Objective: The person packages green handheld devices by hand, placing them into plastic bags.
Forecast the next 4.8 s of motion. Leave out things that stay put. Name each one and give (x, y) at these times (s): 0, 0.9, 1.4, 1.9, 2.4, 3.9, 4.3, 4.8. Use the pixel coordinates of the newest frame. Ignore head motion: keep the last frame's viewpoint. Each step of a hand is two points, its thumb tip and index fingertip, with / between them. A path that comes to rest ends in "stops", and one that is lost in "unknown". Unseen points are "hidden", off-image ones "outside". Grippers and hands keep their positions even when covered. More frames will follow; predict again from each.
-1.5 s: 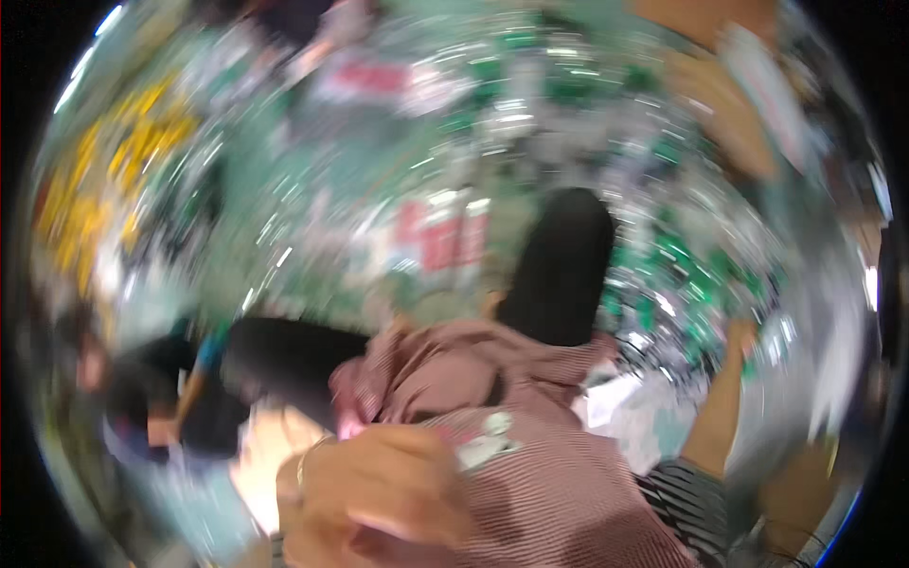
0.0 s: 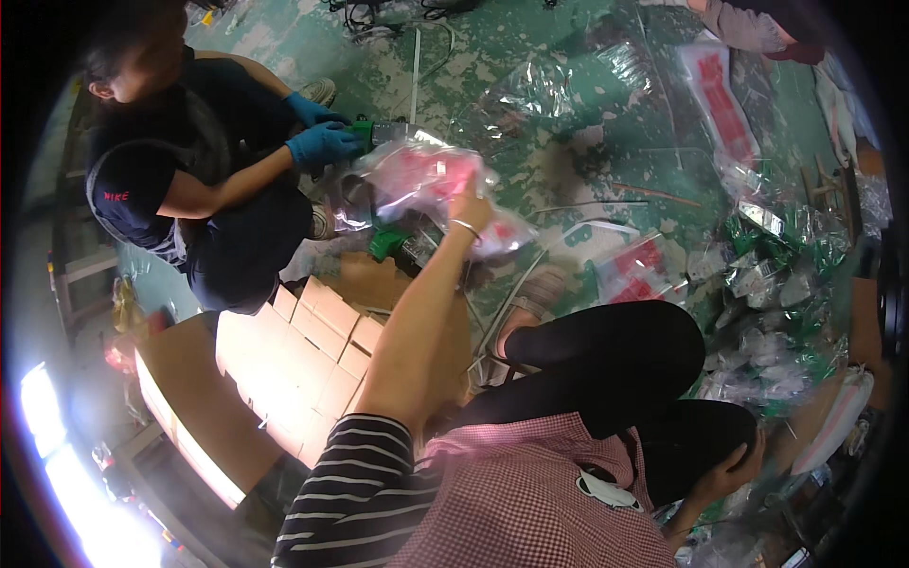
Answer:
bunch of clear plastic bags with red print: (423, 179) (500, 204) (500, 204) (495, 221) (464, 256) stops
green handheld device with metal blade: (393, 248) (415, 240) (381, 134) (394, 130) stops
left hand: (487, 200)/(471, 173) (418, 249)/(399, 228) (381, 128)/(356, 122) (521, 200)/(530, 166) (497, 286)/(502, 262) (535, 540)/(551, 542) (535, 532)/(552, 532) (554, 507)/(579, 495)
right hand: (747, 445)/(759, 430) (739, 452)/(754, 438) (733, 471)/(748, 458) (704, 520)/(718, 511) (681, 524)/(698, 517) (611, 524)/(616, 525) (609, 524)/(616, 523) (586, 532)/(593, 522)

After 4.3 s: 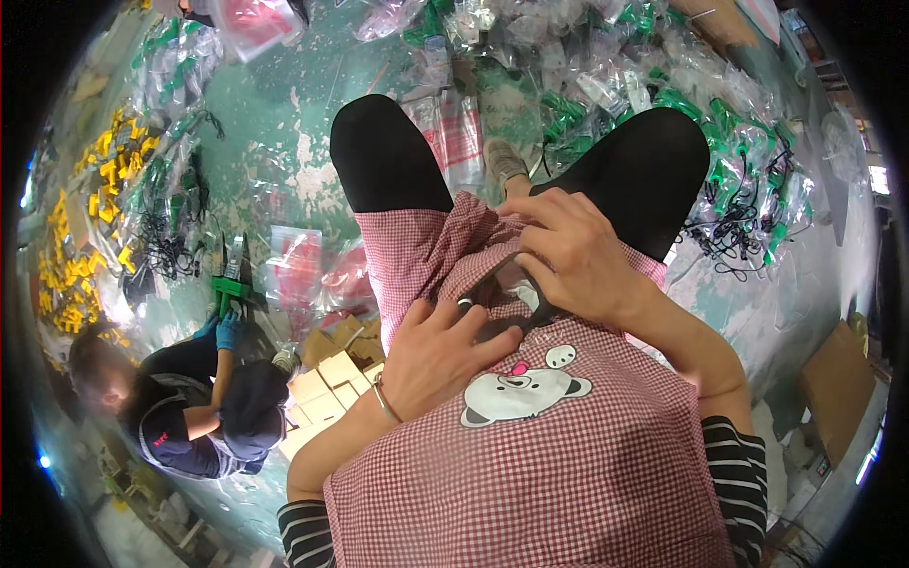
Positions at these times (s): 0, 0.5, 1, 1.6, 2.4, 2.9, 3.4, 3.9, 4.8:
left hand: (488, 351)/(507, 333) (483, 314)/(480, 280) (331, 231)/(289, 208) (283, 201)/(276, 203) (305, 174)/(284, 175) (316, 192)/(297, 192) (295, 202)/(308, 185) (292, 198)/(306, 183) (195, 326)/(193, 324)
right hand: (529, 258)/(535, 248) (559, 294)/(552, 278) (613, 152)/(610, 119) (588, 145)/(588, 110) (611, 154)/(626, 126) (613, 121)/(620, 93) (631, 124)/(611, 103) (605, 92)/(585, 84) (689, 520)/(692, 509)

